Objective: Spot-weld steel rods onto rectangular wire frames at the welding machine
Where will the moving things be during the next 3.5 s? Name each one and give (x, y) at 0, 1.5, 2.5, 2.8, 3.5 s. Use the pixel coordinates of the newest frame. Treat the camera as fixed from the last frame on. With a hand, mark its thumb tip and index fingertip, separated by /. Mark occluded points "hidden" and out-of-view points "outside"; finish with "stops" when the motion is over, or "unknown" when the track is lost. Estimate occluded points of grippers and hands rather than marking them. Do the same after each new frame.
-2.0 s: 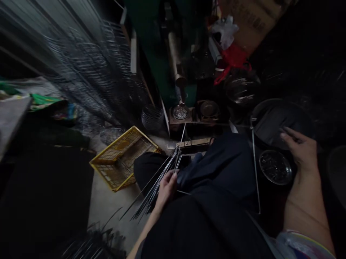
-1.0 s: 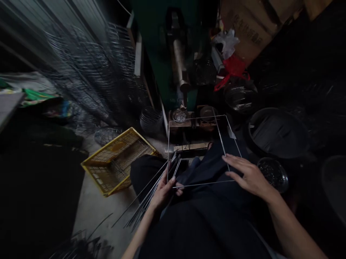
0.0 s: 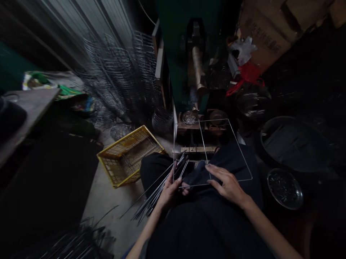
rectangular wire frame: (209, 153) (202, 151) stops
straight steel rod: (205, 149) (206, 146) (205, 145) (202, 145) (195, 145)
left hand: (182, 177)/(174, 165) (181, 185)/(175, 166) (182, 188)/(175, 166) (183, 187)/(175, 166) (182, 183)/(173, 167)
right hand: (210, 181)/(205, 167) (213, 180)/(208, 166) (212, 179)/(206, 166) (210, 183)/(204, 169) (206, 187)/(200, 172)

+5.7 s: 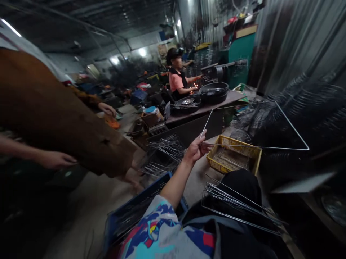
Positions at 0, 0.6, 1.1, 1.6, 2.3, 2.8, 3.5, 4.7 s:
rectangular wire frame: (254, 128) (263, 151) (313, 222) (303, 250) (254, 221) (241, 210) (234, 214) (252, 246)
straight steel rod: hidden hidden (327, 255) outside (286, 238) (271, 226) (271, 234) outside
left hand: (205, 137)/(207, 131) (222, 163)/(224, 150) (236, 199)/(238, 184) (230, 201)/(236, 187) (219, 154)/(222, 152) (211, 153)/(210, 152) (208, 154)/(207, 153) (223, 161)/(224, 158)

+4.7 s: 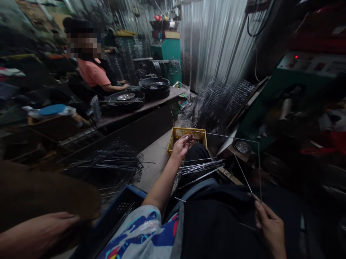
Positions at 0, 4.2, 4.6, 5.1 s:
rectangular wire frame: (222, 176) (188, 148) (205, 122) (254, 187)
straight steel rod: (243, 174) (279, 173) (293, 180) (319, 194)
left hand: (188, 138)/(189, 135) (205, 137)/(200, 139) (205, 108)/(206, 109) (220, 169)/(220, 168)
right hand: (256, 202)/(254, 195) (272, 187)/(277, 179) (281, 191)/(290, 185) (310, 203)/(320, 200)

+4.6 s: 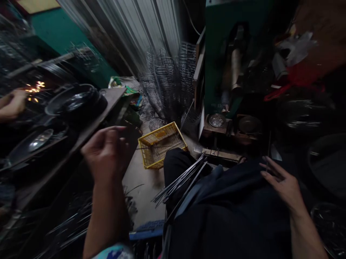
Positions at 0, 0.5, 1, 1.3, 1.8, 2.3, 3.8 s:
rectangular wire frame: (132, 151) (236, 176) (237, 175) (234, 175) (233, 172) (237, 169) hidden
straight steel rod: (269, 153) (296, 159) (289, 164) (268, 172) (263, 169) (237, 162) hidden
blue plastic crate of wires: (147, 241) (147, 241) hidden hidden hidden hidden outside
left hand: (115, 131)/(122, 128) (195, 178)/(197, 174) (205, 193)/(199, 175) (203, 192)/(197, 175) (204, 193)/(197, 174) (204, 188)/(201, 172) outside
right hand: (262, 172)/(267, 157) (291, 176)/(298, 163) (277, 191)/(283, 173) (261, 202)/(264, 179) (252, 200)/(255, 178) (235, 198)/(235, 174) unknown

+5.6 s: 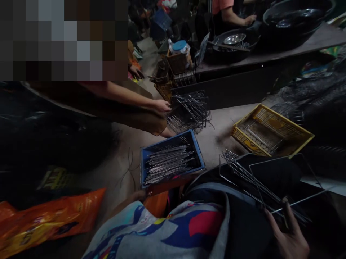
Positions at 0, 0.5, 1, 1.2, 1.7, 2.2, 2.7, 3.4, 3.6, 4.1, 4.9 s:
rectangular wire frame: hidden (300, 197) (294, 213) (291, 207) outside outside outside outside outside outside outside
straight steel rod: hidden (302, 201) (307, 204) (305, 203) outside outside outside outside outside outside outside
blue plastic crate of wires: hidden hidden (189, 164) (201, 165) (201, 165) hidden hidden hidden hidden hidden hidden

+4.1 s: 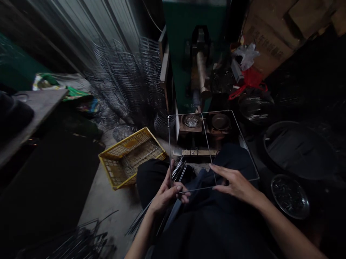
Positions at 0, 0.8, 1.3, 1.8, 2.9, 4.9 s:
rectangular wire frame: (209, 150) (212, 148) (201, 114) (193, 96) (195, 100) (203, 145)
straight steel rod: (209, 147) (211, 147) (200, 113) (192, 93) (195, 98) hidden
left hand: (182, 186)/(171, 165) (184, 186)/(171, 166) (180, 139)/(173, 127) (176, 117)/(168, 108) (178, 123)/(170, 112) (200, 148)/(201, 152)
right hand: (216, 187)/(209, 165) (217, 188)/(211, 165) (207, 139)/(207, 121) (205, 114)/(206, 103) (226, 103)/(225, 106) (288, 190)/(289, 188)

